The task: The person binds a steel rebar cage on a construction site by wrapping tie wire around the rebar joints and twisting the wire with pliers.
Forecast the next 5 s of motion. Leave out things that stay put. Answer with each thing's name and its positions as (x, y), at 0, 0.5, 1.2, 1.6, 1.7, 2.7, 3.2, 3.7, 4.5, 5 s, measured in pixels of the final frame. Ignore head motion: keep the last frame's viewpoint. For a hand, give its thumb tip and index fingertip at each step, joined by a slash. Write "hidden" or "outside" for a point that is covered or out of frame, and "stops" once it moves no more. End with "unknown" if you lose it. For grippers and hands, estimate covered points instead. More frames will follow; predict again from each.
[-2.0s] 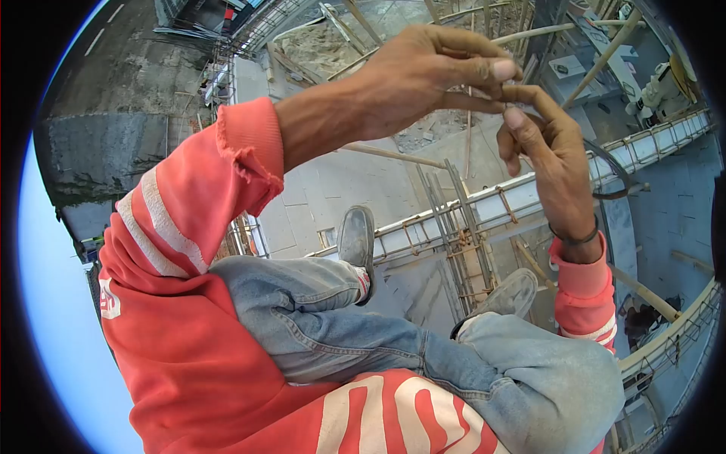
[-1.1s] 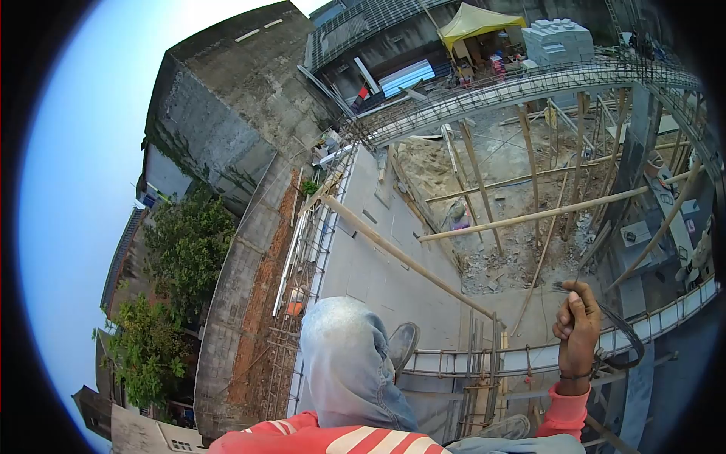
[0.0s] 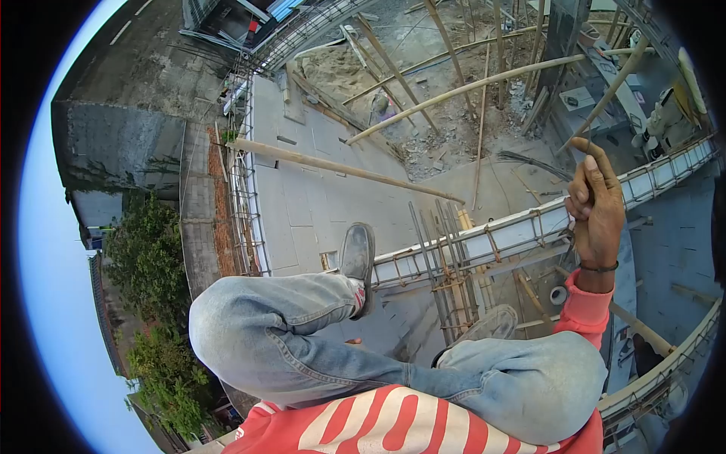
thin tie wire strand: hidden hidden hidden hidden hidden (430, 197) (440, 217) (423, 185) (424, 202) (437, 193)
left hand: (321, 343)/(317, 343) (325, 121)/(348, 137) (361, 105)/(378, 106) (380, 129)/(395, 129) (369, 126)/(379, 124) (430, 176)/(443, 184) (432, 213)/(436, 210) (419, 179)/(421, 183) (413, 201)/(410, 194) (428, 189)/(432, 183)
right hand: (589, 156)/(572, 141) (503, 101)/(491, 108) (462, 132)/(458, 129) (407, 203)/(409, 217) (437, 160)/(438, 172) (429, 210)/(440, 179) (449, 223)/(447, 227) (430, 182)/(429, 185) (437, 206)/(435, 213) (439, 208)/(437, 217)

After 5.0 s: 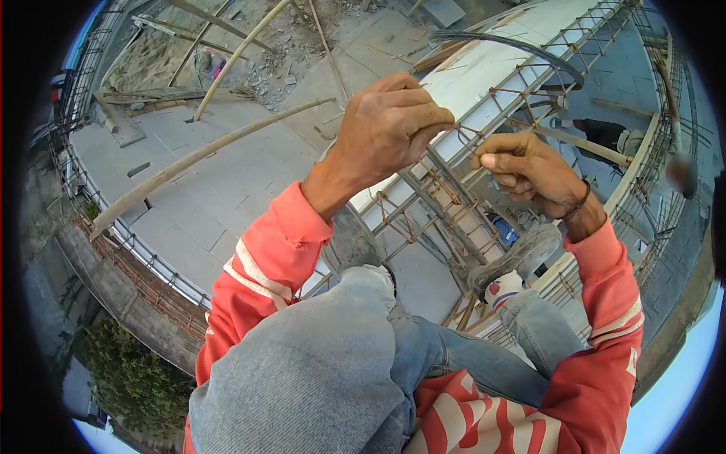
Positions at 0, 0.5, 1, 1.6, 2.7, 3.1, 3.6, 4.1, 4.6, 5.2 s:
thin tie wire strand: (468, 132) (453, 128) (461, 108) (476, 86) (444, 174) (442, 176) (441, 175) (443, 175) (441, 160) (457, 140)
left hand: (449, 131)/(456, 119) (444, 112)/(444, 110) (454, 118)/(450, 116) (457, 93)/(450, 79) (427, 171)/(429, 163) (432, 175)/(423, 171) (435, 165)/(420, 166) (440, 170)/(437, 167) (443, 176)/(442, 170) (447, 171)/(448, 163)
right hand: (485, 155)/(477, 165) (467, 145)/(453, 150) (480, 128)/(465, 128) (492, 107)/(472, 116) (463, 191)/(462, 187) (454, 191)/(455, 184) (448, 188)/(453, 187) (446, 179)/(446, 185) (451, 143)/(451, 135) (467, 134)/(468, 125)

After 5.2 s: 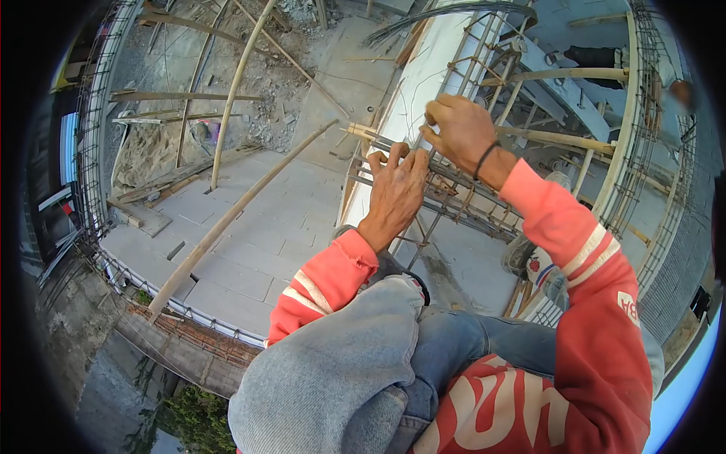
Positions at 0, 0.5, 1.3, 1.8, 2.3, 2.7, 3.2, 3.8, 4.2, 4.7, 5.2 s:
thin tie wire strand: (422, 136) (425, 150) (434, 165) (452, 175) (460, 176) (462, 166) (460, 177) (432, 175) (430, 154) (433, 154) (447, 171)
left hand: (424, 170)/(421, 163) (424, 166)/(419, 161) (419, 175)/(423, 169) (423, 166)/(438, 161) (426, 172)/(435, 163) (426, 169)/(432, 161) (425, 168)/(433, 160) (425, 167)/(430, 162) (427, 173)/(420, 158) (429, 181)/(423, 162) (441, 163)/(425, 161)
right hand: (428, 126)/(428, 116) (443, 162)/(420, 157) (453, 177)/(455, 169) (480, 198)/(487, 189) (510, 216)/(517, 207) (539, 172)/(544, 167) (572, 216)/(596, 225) (435, 207)/(440, 207) (433, 150)/(438, 150) (431, 146)/(442, 143) (456, 182)/(472, 186)

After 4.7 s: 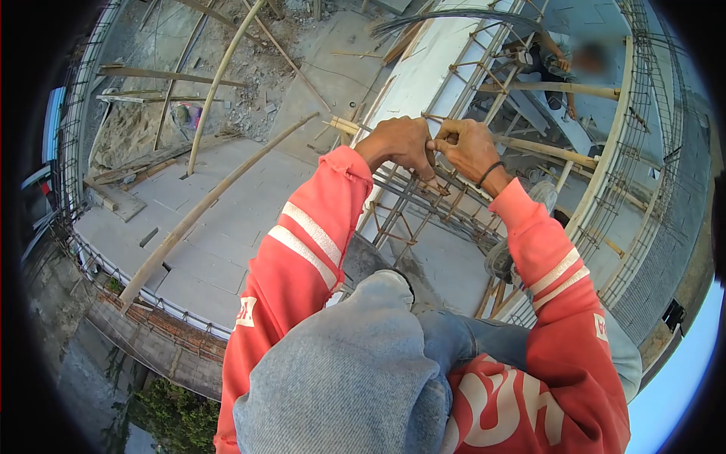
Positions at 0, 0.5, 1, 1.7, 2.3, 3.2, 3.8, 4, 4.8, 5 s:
thin tie wire strand: (431, 153) (443, 171) (437, 153) (425, 161) (426, 162) (427, 164) (428, 162) (430, 159) (430, 158) (457, 161)
long-handled steel pliers: hidden hidden hidden (557, 55) (487, 142) (476, 171) (480, 185) (476, 151) (484, 166) (512, 190)
left hand: (425, 180)/(419, 160) (438, 163)/(420, 159) (409, 171)/(436, 156) (408, 163)/(413, 151) (414, 165)/(410, 156) (413, 161)/(410, 154) (411, 168)/(419, 152) (414, 167)/(433, 148) (414, 167)/(421, 148) (436, 177)/(455, 153)
right hand: (431, 145)/(441, 143) (452, 183)/(467, 188) (514, 88)/(518, 77) (616, 39)/(602, 34) (514, 161)/(486, 134) (480, 183)/(470, 169) (483, 211)/(481, 194) (500, 163)/(497, 134) (535, 179)/(514, 145) (553, 218)/(537, 181)

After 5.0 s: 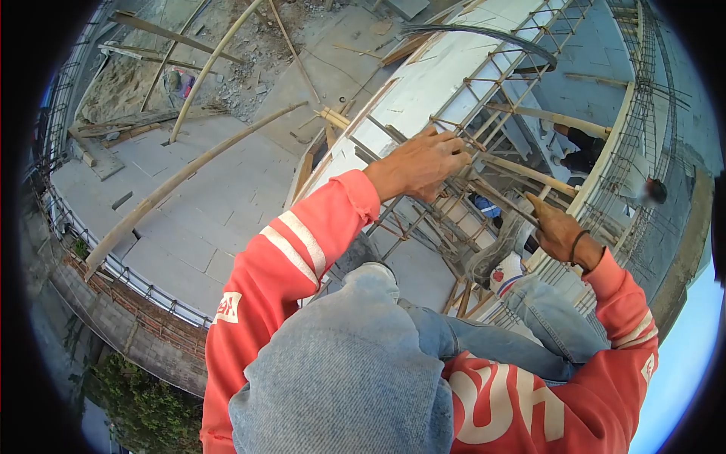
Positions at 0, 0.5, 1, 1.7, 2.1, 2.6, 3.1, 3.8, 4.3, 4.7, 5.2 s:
thin tie wire strand: (465, 166) (475, 181) (454, 73) (449, 88) (471, 75) (457, 62) hidden hidden hidden hidden hidden
long-handled steel pliers: (507, 202) (555, 237) (529, 146) (529, 162) (493, 177) (484, 176) (482, 169) (477, 185) (483, 165) (483, 166) (484, 172)
left hand: (442, 178)/(465, 158) (461, 189)/(461, 181) (461, 79)/(458, 106) (479, 32)/(490, 51) outside/(508, 17) outside outside/(520, 14) (416, 166)/(428, 151) (428, 171)/(426, 160) (427, 169)/(427, 160) (422, 165)/(424, 157)
right hand: (542, 232)/(531, 197) (572, 265)/(554, 257) (547, 181)/(534, 172) (563, 182)/(557, 167) (521, 194)/(516, 173) (515, 192)/(511, 169) (513, 183)/(511, 163) (506, 215)/(505, 190) (523, 163)/(518, 145) (522, 164)/(520, 150) (524, 191)/(524, 183)

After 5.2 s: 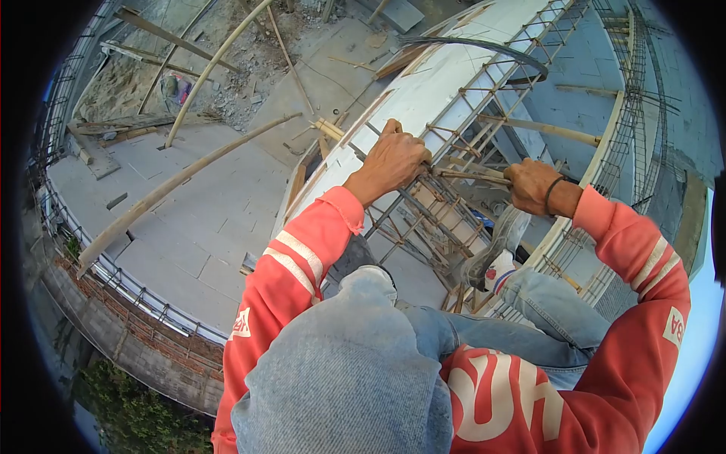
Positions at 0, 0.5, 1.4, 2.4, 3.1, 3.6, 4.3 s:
long-handled steel pliers: (479, 176) (510, 181) (492, 173) (512, 151) (578, 88) (616, 112) (529, 130)
left hand: (420, 169)/(422, 162) (481, 193)/(477, 175) (460, 95)/(466, 92) (454, 78)/(515, 83) (555, 57)/(560, 68) (610, 80)/(595, 82) (594, 24)/(587, 39)
right hand: (518, 192)/(517, 185) (508, 200)/(522, 198) (514, 204)/(525, 199) (548, 207)/(538, 220) (608, 162)/(594, 138) (624, 183)/(605, 156) (539, 163)/(537, 132)

